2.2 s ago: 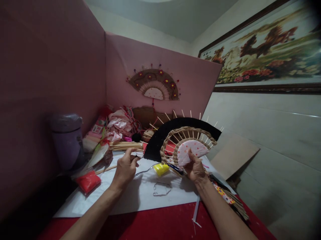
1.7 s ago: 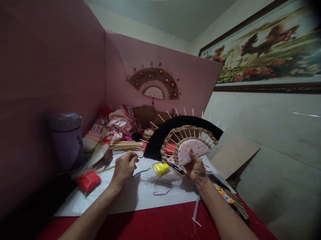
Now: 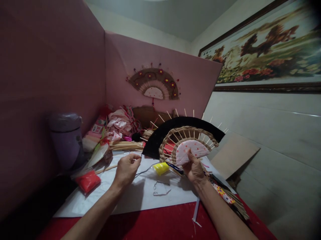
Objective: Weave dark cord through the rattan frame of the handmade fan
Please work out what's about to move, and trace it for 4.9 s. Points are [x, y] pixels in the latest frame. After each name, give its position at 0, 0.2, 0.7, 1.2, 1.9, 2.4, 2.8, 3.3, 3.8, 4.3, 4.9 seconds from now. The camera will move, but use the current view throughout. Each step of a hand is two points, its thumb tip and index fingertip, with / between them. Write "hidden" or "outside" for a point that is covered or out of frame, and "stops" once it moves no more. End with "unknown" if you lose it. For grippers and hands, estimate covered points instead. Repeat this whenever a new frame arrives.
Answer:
black and rattan handmade fan: [184, 137] [182, 138] [181, 139] stops
left hand: [141, 159]/[142, 160] [142, 162]/[144, 161] [143, 160]/[144, 161] [143, 158]/[143, 159] [142, 157]/[143, 159] [138, 153]/[139, 154] [139, 151]/[137, 155] [148, 158]/[147, 161] [143, 152]/[142, 156] [142, 153]/[140, 157] [141, 153]/[138, 156]

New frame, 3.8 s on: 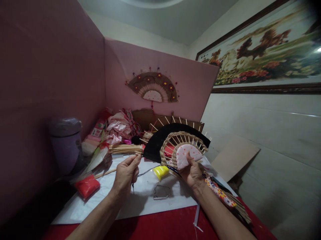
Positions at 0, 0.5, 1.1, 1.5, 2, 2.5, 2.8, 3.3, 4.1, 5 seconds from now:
black and rattan handmade fan: [178, 143] [178, 142] [179, 142] [179, 142] [179, 142] [178, 143] [176, 147] [176, 147] [173, 152] [172, 154]
dark cord: [140, 157] [139, 157] [139, 158] [139, 159] [140, 160] [142, 162] [140, 164] [143, 163] [142, 171] [144, 167]
left hand: [142, 156]/[141, 160] [142, 156]/[140, 160] [140, 156]/[138, 160] [140, 157]/[137, 158] [141, 158]/[137, 161] [143, 159]/[142, 160] [141, 157]/[141, 162] [142, 161]/[139, 166] [143, 161]/[138, 166] [144, 163]/[142, 166]

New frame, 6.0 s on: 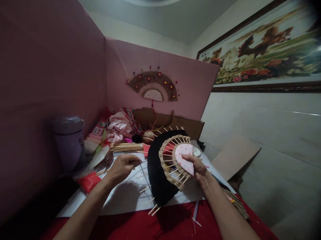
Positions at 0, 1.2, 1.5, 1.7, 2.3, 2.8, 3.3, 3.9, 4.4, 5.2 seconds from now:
black and rattan handmade fan: [171, 159] [172, 166] [173, 165] [171, 166] [171, 167] [170, 168] [171, 168] [170, 171] stops
dark cord: [143, 171] [148, 175] [148, 175] [147, 176] [142, 163] [139, 166] [143, 165] [140, 163] [136, 168] [137, 158]
left hand: [139, 163]/[142, 164] [142, 173]/[148, 169] [142, 173]/[147, 171] [146, 172]/[146, 176] [138, 156]/[137, 158] [137, 152]/[133, 156] [142, 160]/[140, 165] [140, 157]/[138, 161] [136, 153]/[130, 158] [140, 156]/[138, 163]
right hand: [181, 157]/[179, 154] [184, 159]/[177, 155] [185, 159]/[178, 156] [184, 160]/[177, 158] [183, 160]/[175, 158] [183, 163]/[177, 162] [184, 165]/[178, 164] [184, 168]/[178, 168] [185, 171]/[178, 170] [185, 171]/[176, 168]

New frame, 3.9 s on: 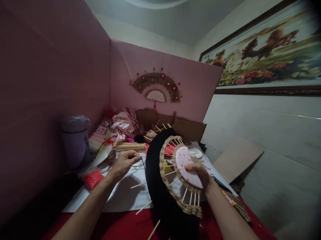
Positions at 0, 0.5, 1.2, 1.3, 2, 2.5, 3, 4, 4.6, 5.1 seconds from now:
black and rattan handmade fan: [172, 171] [171, 172] [171, 172] [172, 171] [173, 148] [171, 146] [174, 143] [182, 140] stops
dark cord: [143, 162] [139, 167] [140, 157] [141, 157] [156, 171] [168, 182] [154, 175] [148, 170] stops
left hand: [143, 157]/[141, 160] [139, 152]/[133, 157] [143, 155]/[141, 162] [145, 157]/[141, 162] unknown
right hand: [186, 169]/[180, 168] [187, 172]/[180, 170] [187, 172]/[178, 168] [187, 172]/[179, 169] [186, 154]/[182, 151] [184, 153]/[173, 153] [185, 153]/[180, 150] [187, 153]/[185, 151] [188, 153]/[185, 153] [187, 154]/[183, 154]

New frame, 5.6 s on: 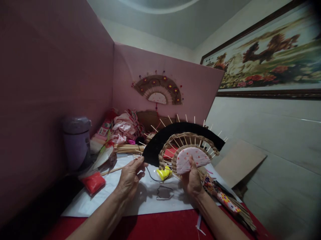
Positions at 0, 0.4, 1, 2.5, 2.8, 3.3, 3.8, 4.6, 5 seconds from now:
black and rattan handmade fan: [184, 144] [184, 144] [188, 144] [190, 143] [178, 140] [176, 140] [172, 144] [170, 145] [170, 143]
dark cord: [150, 175] [151, 176] [151, 176] [146, 162] [145, 155] [169, 180] [161, 181] [160, 182] [159, 182]
left hand: [144, 157]/[143, 160] [151, 161]/[149, 165] [151, 168]/[151, 162] [178, 165]/[177, 165] [165, 156]/[164, 156] [163, 158]/[160, 155] [159, 159]/[154, 156] [161, 158]/[159, 159] [159, 156]/[156, 156]
right hand: [190, 157]/[185, 157] [189, 158]/[185, 157] [192, 156]/[188, 155] [187, 162]/[187, 157] [184, 161]/[183, 154] [186, 157]/[182, 152] [185, 159]/[180, 154] [186, 158]/[181, 151] [187, 159]/[182, 151]

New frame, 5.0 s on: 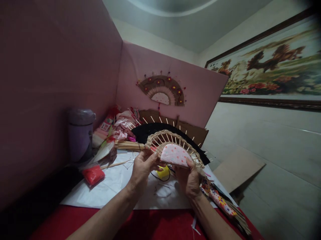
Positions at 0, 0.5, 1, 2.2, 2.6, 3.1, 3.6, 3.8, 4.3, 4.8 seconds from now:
black and rattan handmade fan: [171, 142] [170, 142] [170, 143] [175, 143] [174, 145] [171, 148] [172, 148] [177, 142] stops
dark cord: [158, 178] [158, 178] [158, 178] [155, 175] [160, 179] [163, 186] [162, 186] [161, 183] [164, 184] [163, 185]
left hand: [160, 153]/[156, 153] [159, 153]/[155, 154] [158, 155]/[153, 153] [149, 147]/[146, 149] [161, 154]/[160, 155] [171, 165]/[170, 163] [172, 168]/[169, 164] [168, 164]/[165, 162] [163, 159]/[163, 164] [162, 159]/[160, 162]
right hand: [187, 158]/[182, 151] [186, 158]/[182, 152] [186, 158]/[181, 153] [190, 156]/[187, 153] [192, 156]/[189, 156] [192, 158]/[188, 159] [193, 158]/[188, 156] [194, 158]/[189, 153] [188, 159]/[184, 154] [186, 159]/[181, 157]

